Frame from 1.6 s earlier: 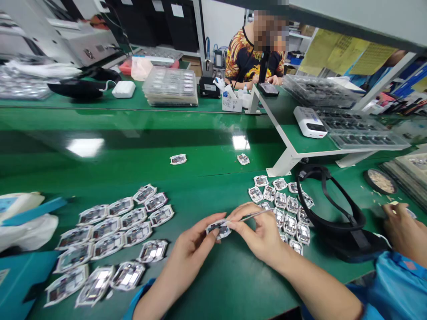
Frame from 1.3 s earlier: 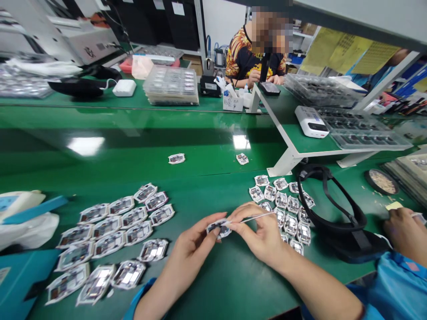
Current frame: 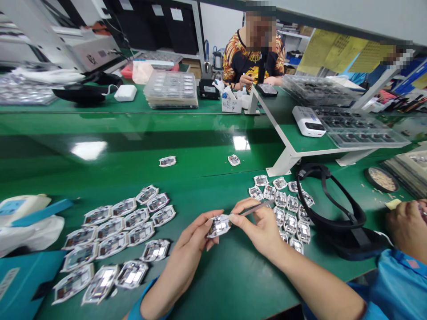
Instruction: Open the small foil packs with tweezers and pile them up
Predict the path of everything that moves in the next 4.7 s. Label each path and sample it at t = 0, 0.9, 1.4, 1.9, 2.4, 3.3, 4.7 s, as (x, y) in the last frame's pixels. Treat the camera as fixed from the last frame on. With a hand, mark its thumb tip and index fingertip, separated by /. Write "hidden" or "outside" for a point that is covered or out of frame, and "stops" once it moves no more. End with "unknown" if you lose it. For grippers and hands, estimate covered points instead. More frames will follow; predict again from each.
left hand: (214, 218)/(222, 214) (219, 226)/(227, 218) (220, 228)/(226, 218) (219, 227)/(226, 216) (221, 226)/(225, 217) (219, 217)/(224, 219) (220, 220)/(224, 224)

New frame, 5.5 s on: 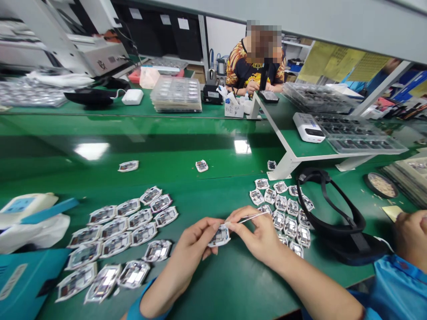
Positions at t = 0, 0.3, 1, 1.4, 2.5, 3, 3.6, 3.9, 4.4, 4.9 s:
metal tweezers: (249, 218) (249, 214) (249, 219) (250, 218) (245, 228) (245, 235) (246, 235) (256, 221) (252, 207) (248, 211)
small silver foil pack: (219, 236) (217, 234) (217, 233) (217, 231) (218, 201) (206, 162) (195, 163) stops
small silver foil pack: (202, 165) (202, 165) (202, 165) (202, 165) (202, 165) (190, 169) (180, 172) (218, 205) (225, 221) (213, 224)
left hand: (225, 223)/(227, 227) (225, 222)/(226, 227) (223, 220)/(223, 223) (223, 223)/(224, 220) (224, 205)/(222, 198) (203, 161)/(199, 153) (191, 175)/(182, 164) (220, 206)/(214, 194) (226, 223)/(224, 210) (225, 222)/(227, 212)
right hand: (229, 224)/(229, 224) (230, 220)/(230, 221) (229, 224)/(228, 225) (230, 222)/(229, 222) (230, 230)/(227, 230) (229, 233)/(229, 236) (230, 234)/(229, 233) (240, 219)/(239, 219) (241, 208)/(241, 206) (239, 212)/(240, 211)

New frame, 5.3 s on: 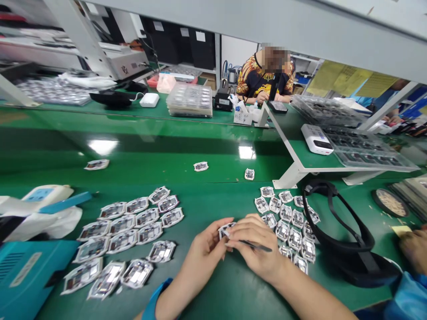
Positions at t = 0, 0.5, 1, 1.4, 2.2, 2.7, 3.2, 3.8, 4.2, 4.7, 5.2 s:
metal tweezers: (254, 245) (258, 217) (257, 215) (254, 217) (252, 221) (256, 215) (257, 215) (258, 216) (258, 217) (257, 220) (256, 223)
left hand: (238, 238)/(234, 223) (225, 224)/(230, 220) (226, 224)/(230, 221) (229, 226)/(233, 224) (231, 225)/(233, 222) (234, 229)/(230, 222) (233, 232)/(230, 224) (233, 232)/(229, 223) (233, 229)/(229, 222) (230, 225)/(228, 220) (229, 223)/(228, 219)
right hand: (230, 241)/(226, 244) (243, 219)/(243, 220) (243, 217)/(243, 217) (244, 216)/(244, 217) (240, 222)/(240, 222) (241, 217)/(242, 218) (241, 219)/(242, 219) (241, 220)/(244, 219) (241, 220)/(243, 220) (241, 220)/(241, 222) (238, 223)/(237, 225)

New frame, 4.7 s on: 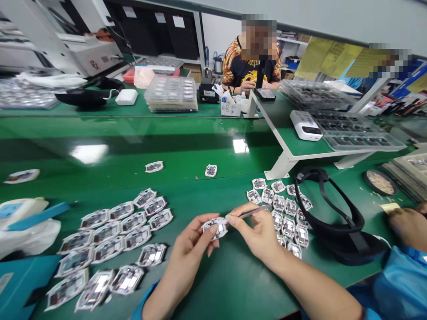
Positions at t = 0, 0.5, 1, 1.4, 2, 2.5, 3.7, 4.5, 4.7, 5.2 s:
metal tweezers: (246, 214) (245, 218) (243, 214) (245, 210) (245, 208) (246, 210) (246, 212) (244, 214) (243, 217) (248, 228)
small silver foil pack: (215, 228) (213, 228) (217, 230) (218, 229) (219, 229) (218, 230) (216, 229) (216, 234) (214, 235) (212, 237)
left hand: (219, 222)/(218, 217) (217, 220)/(219, 216) (214, 222)/(221, 217) (216, 225)/(223, 218) (219, 230)/(224, 219) (217, 230)/(224, 218) (214, 223)/(221, 217) (215, 222)/(220, 226) (215, 221)/(219, 225) (213, 222)/(218, 229)
right hand: (229, 216)/(229, 218) (226, 220)/(225, 222) (225, 219)/(227, 220) (229, 212)/(231, 216) (228, 214)/(231, 215) (227, 217)/(231, 217) (227, 217)/(228, 216) (227, 219)/(228, 218) (226, 224)/(227, 224) (224, 231)/(223, 234)

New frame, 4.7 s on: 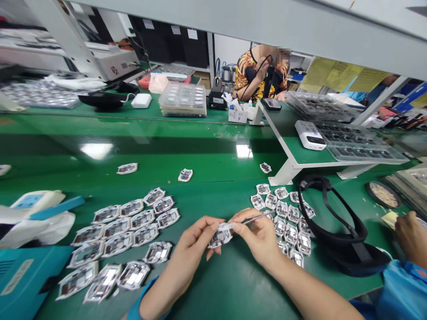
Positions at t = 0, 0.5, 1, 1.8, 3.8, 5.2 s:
metal tweezers: (250, 220) (254, 230) (250, 224) (249, 224) hidden (250, 266)
small silver foil pack: (221, 236) (218, 237) (219, 237) (219, 237) (227, 194) (247, 207)
small silver foil pack: (266, 167) (266, 167) (266, 167) (266, 167) (266, 167) (250, 167)
left hand: (222, 222)/(225, 227) (220, 223)/(224, 230) (226, 224)/(226, 232) (225, 224)/(226, 231) (228, 189)/(226, 185) (243, 183)/(241, 173)
right hand: (233, 224)/(234, 225) (232, 231)/(231, 234) (231, 227)/(231, 227) (231, 229)/(230, 230) unknown

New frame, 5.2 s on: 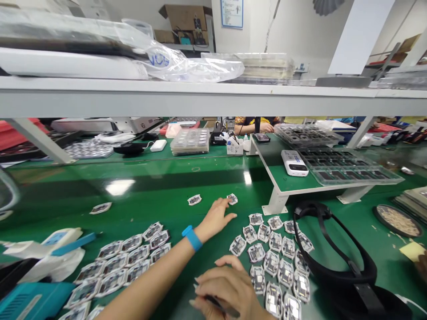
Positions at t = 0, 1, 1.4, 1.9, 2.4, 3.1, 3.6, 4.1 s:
metal tweezers: (219, 305) (239, 250) (231, 256) (227, 269) (232, 249) (233, 245) (235, 244) (234, 247)
small silver foil pack: (232, 199) (202, 253) (194, 265) (194, 266) (195, 263) stops
left hand: (237, 213)/(235, 203) (213, 255)/(218, 241) (206, 269)/(214, 254) (210, 274)/(218, 256) (205, 259)/(214, 255) (210, 262)/(214, 254) (207, 261)/(215, 255) (207, 259)/(214, 254)
right hand: (199, 299)/(187, 291) (224, 254)/(221, 252) (214, 263)/(213, 262) (207, 271)/(203, 273) (218, 253)/(218, 254) (219, 247)/(222, 250) stops

